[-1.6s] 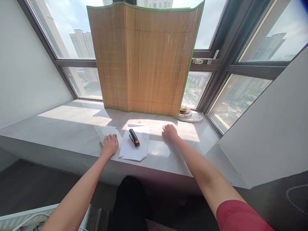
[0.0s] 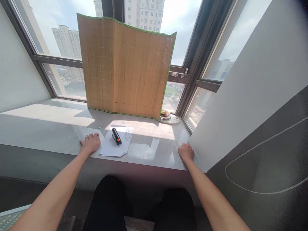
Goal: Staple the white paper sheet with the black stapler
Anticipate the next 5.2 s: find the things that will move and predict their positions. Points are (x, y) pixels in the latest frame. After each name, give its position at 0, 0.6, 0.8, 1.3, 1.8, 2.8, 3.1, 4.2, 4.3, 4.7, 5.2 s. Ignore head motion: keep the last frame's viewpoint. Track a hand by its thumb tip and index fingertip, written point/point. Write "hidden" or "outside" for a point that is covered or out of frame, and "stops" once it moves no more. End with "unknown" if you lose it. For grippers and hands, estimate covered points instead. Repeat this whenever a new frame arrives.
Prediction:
black stapler with orange button: (116, 136) (116, 136) (116, 136) (119, 135) (121, 136) (150, 140) (151, 142) (153, 150) (153, 150) (153, 150) (147, 144)
white paper sheet: (116, 142) (116, 142) (116, 142) (117, 142) (120, 143) (149, 150) stops
left hand: (98, 138)/(98, 135) (98, 138)/(98, 135) (98, 138)/(98, 136) (115, 136)/(115, 131) (119, 139)/(118, 133) (145, 146)/(145, 139) (141, 145)/(143, 140) (136, 137)/(141, 141) (134, 136)/(140, 140) (134, 136)/(139, 139) (124, 138)/(133, 135)
right hand: (183, 147)/(182, 147) (184, 147)/(182, 148) (184, 147)/(182, 147) (184, 147)/(182, 148) (184, 147)/(182, 148) (150, 144)/(153, 142) (153, 146)/(153, 143) (162, 148)/(160, 150) (162, 148)/(160, 149) (163, 146)/(160, 148) (147, 146)/(147, 143)

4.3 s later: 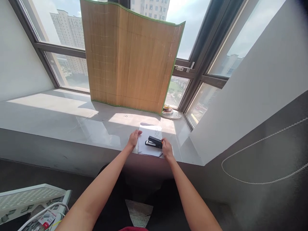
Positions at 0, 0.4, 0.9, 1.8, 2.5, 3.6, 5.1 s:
black stapler with orange button: (154, 142) (155, 142) (150, 137) (153, 141) (155, 142) stops
small strip of staples: hidden hidden hidden (129, 137) hidden (170, 125) (169, 125)
left hand: (137, 129)/(142, 133) (136, 129)/(142, 132) (127, 130)/(135, 128) (125, 131)/(133, 128) (138, 129)/(148, 131) (128, 132)/(124, 128) (132, 128)/(135, 128)
right hand: (163, 141)/(161, 142) (164, 139)/(161, 141) (150, 139)/(149, 136) (152, 141)/(154, 139) (142, 143)/(139, 139) (170, 122)/(171, 123) (170, 135)/(170, 136)

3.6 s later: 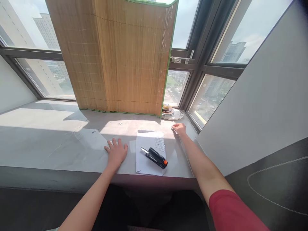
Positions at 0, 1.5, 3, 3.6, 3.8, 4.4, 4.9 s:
black stapler with orange button: (157, 158) (157, 158) (154, 156) (154, 156) (157, 156) (159, 172) (177, 152)
small strip of staples: (121, 124) hidden (139, 152) (139, 152) hidden hidden hidden
left hand: (124, 145)/(119, 140) (128, 139)/(132, 139) (142, 154)/(143, 153) (143, 154)/(144, 153) (141, 155)/(142, 156) (149, 170)/(150, 162) (160, 165)/(163, 153)
right hand: (172, 126)/(173, 126) (174, 142)/(174, 144) (154, 158)/(153, 152) (154, 158)/(153, 152) (156, 157)/(155, 152) (157, 173)/(156, 166) (176, 153)/(176, 147)

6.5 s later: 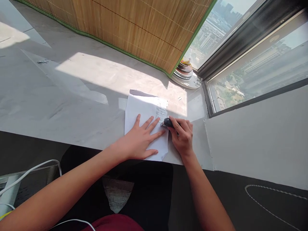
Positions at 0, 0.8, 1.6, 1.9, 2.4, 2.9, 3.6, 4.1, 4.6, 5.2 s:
black stapler with orange button: (171, 124) (167, 124) (171, 116) (169, 112) (141, 106) (169, 116) (138, 109) stops
white paper sheet: (146, 126) (146, 126) (146, 126) (146, 126) (146, 129) (174, 135) (171, 128) (155, 125) (153, 120) (97, 111)
left hand: (159, 153)/(167, 133) (158, 151)/(165, 131) (158, 149)/(162, 126) (121, 105)/(119, 92) (95, 95)/(89, 85) (95, 95)/(89, 85) (95, 94)/(88, 84) (67, 98)/(69, 86) (55, 96)/(59, 86) (53, 96)/(59, 87)
right hand: (171, 126)/(169, 116) (170, 126)/(163, 119) (179, 120)/(179, 111) (178, 121)/(181, 111) (149, 119)/(150, 114) (179, 128)/(182, 121) (173, 107)/(177, 98) (160, 103)/(164, 94) (154, 97)/(154, 88) (91, 78)/(95, 64)

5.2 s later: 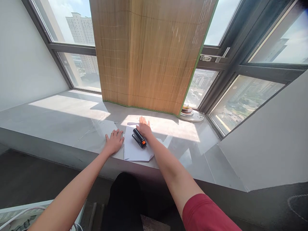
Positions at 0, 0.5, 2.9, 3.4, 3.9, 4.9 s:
black stapler with orange button: (139, 138) (139, 138) (139, 138) (139, 138) (139, 138) (169, 142)
white paper sheet: (138, 144) (158, 151) (169, 152) stops
right hand: (138, 126)/(139, 119) (156, 135)/(152, 132) unknown

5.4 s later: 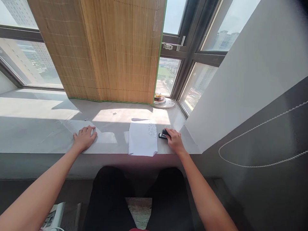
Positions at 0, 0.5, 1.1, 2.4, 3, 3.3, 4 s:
black stapler with orange button: (165, 134) (166, 133) (166, 134) (149, 138) stops
left hand: (95, 132)/(94, 129) (95, 132)/(94, 129) (140, 141)/(142, 136) (139, 141)/(139, 135) (140, 143)/(139, 135) (141, 143)/(139, 135) (132, 133)/(135, 130)
right hand: (168, 135)/(164, 129) (168, 134)/(169, 131) (167, 135)/(168, 132) (150, 140)/(150, 136) (161, 134)/(158, 135) (160, 135)/(157, 135) (154, 136)/(153, 134)

